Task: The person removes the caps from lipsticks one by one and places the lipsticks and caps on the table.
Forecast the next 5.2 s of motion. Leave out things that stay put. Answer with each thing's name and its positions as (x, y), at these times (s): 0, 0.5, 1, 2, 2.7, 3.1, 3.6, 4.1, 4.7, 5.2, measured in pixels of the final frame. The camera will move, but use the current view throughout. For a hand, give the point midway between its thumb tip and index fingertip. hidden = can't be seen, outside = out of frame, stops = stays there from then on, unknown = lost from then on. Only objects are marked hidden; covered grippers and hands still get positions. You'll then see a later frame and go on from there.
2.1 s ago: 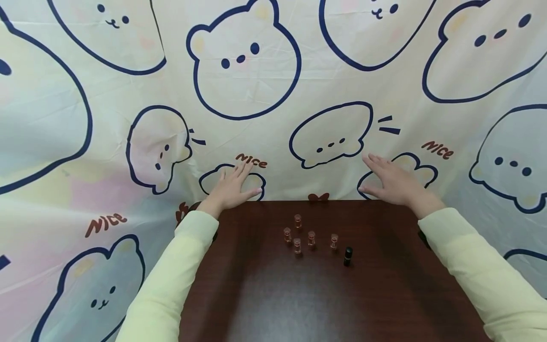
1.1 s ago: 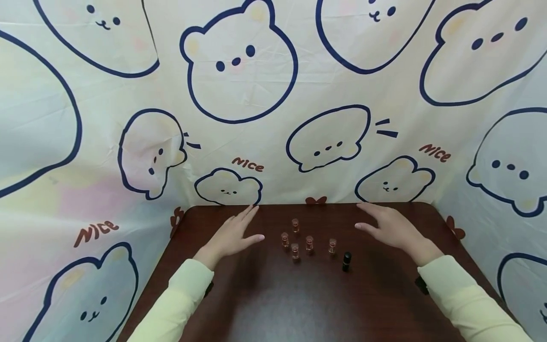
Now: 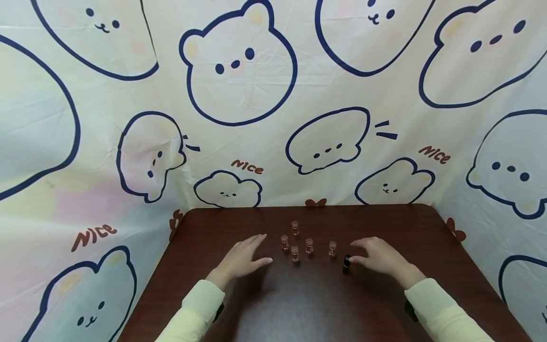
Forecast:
black lipstick body: (346, 270) (346, 270) (345, 269) (338, 260) (327, 243) (321, 231) (316, 223) (312, 218) (306, 216) (302, 219)
black lipstick cap: (347, 260) (347, 260) (347, 259) (346, 251) (341, 235) (337, 226) (334, 218) (330, 216) (325, 215) (320, 217)
left hand: (263, 247) (265, 254) (266, 259) (269, 257) (272, 244) (274, 232) (280, 228) (287, 224) (295, 218) (299, 219)
right hand: (345, 253) (342, 262) (340, 264) (337, 256) (332, 239) (328, 229) (325, 220) (321, 217) (316, 215) (311, 218)

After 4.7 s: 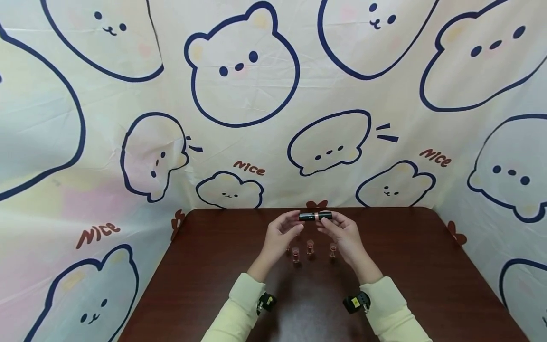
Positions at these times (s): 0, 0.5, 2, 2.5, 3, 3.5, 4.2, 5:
black lipstick body: (307, 217) (303, 219) (299, 223) (299, 224) (296, 226) (293, 225) (279, 226) (255, 228)
black lipstick cap: (326, 216) (321, 217) (318, 221) (318, 222) (317, 224) (321, 223) (350, 219) (385, 224)
left hand: (296, 219) (300, 220) (298, 225) (298, 225) (294, 227) (288, 226) (273, 229) (252, 229)
right hand: (317, 216) (312, 218) (308, 222) (308, 223) (308, 224) (313, 224) (343, 219) (376, 226)

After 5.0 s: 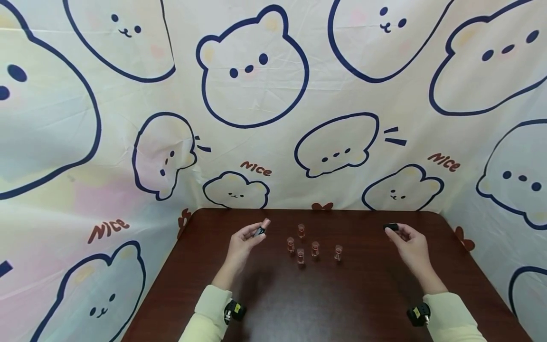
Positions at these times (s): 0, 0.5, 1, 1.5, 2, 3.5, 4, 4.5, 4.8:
black lipstick body: (262, 228) (242, 231) (224, 240) (210, 246) (199, 254) (197, 263) stops
black lipstick cap: (391, 227) (407, 239) (417, 249) (421, 259) (422, 265) hidden hidden (420, 267) (420, 267)
left hand: (258, 229) (239, 232) (222, 242) (208, 247) (197, 255) (194, 264) stops
right hand: (383, 229) (401, 240) (411, 252) (416, 262) (415, 271) (411, 256) (390, 247) (347, 248) (338, 250)

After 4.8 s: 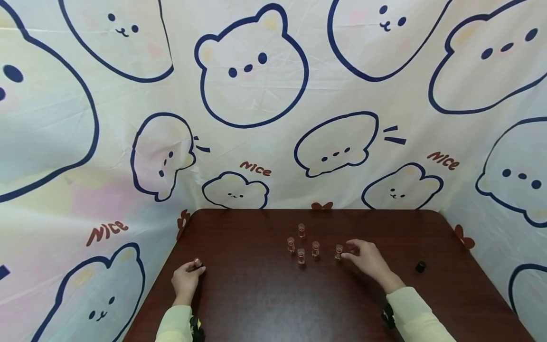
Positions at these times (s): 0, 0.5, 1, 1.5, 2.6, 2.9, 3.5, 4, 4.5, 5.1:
rose-gold lipstick body: (338, 256) (338, 257) (339, 257) (337, 251) (330, 231) (325, 225) (323, 214) (317, 211) (315, 211) (311, 214)
clear pink lipstick cap: (339, 248) (339, 248) (339, 248) (341, 243) (338, 226) (335, 220) (337, 212) (332, 210) (329, 210) (325, 214)
right hand: (338, 249) (331, 252) (332, 253) (333, 247) (334, 227) (333, 220) (334, 211) (330, 209) (326, 209) (322, 212)

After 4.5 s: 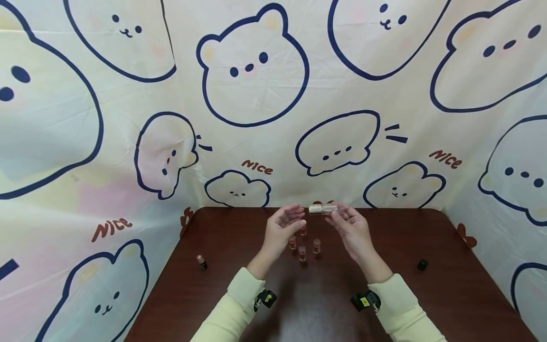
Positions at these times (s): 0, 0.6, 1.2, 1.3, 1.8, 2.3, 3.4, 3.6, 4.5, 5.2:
rose-gold lipstick body: (315, 209) (312, 212) (309, 215) (309, 215) (308, 216) (307, 218) (289, 219) (283, 219) (268, 221) (254, 221)
clear pink lipstick cap: (330, 208) (326, 212) (323, 214) (322, 215) (321, 217) (325, 217) (342, 216) (348, 216) (374, 221) (390, 228)
left hand: (297, 213) (306, 213) (308, 215) (308, 216) (306, 217) (304, 220) (281, 220) (275, 221) (262, 223) (249, 223)
right hand: (326, 207) (322, 211) (320, 214) (320, 215) (319, 215) (317, 218) (339, 214) (346, 215) (371, 222) (389, 228)

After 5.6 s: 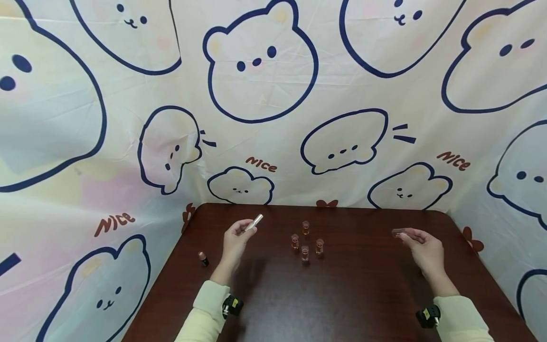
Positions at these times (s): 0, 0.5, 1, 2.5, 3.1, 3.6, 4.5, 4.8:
rose-gold lipstick body: (254, 223) (249, 224) (243, 229) (236, 233) (227, 236) (223, 239) stops
clear pink lipstick cap: (398, 233) (401, 238) (405, 242) (412, 247) stops
left hand: (249, 225) (244, 227) (239, 233) (235, 235) (226, 236) (220, 238) stops
right hand: (398, 232) (401, 238) (401, 244) (404, 254) (404, 253) (404, 253) (357, 229) (339, 235)

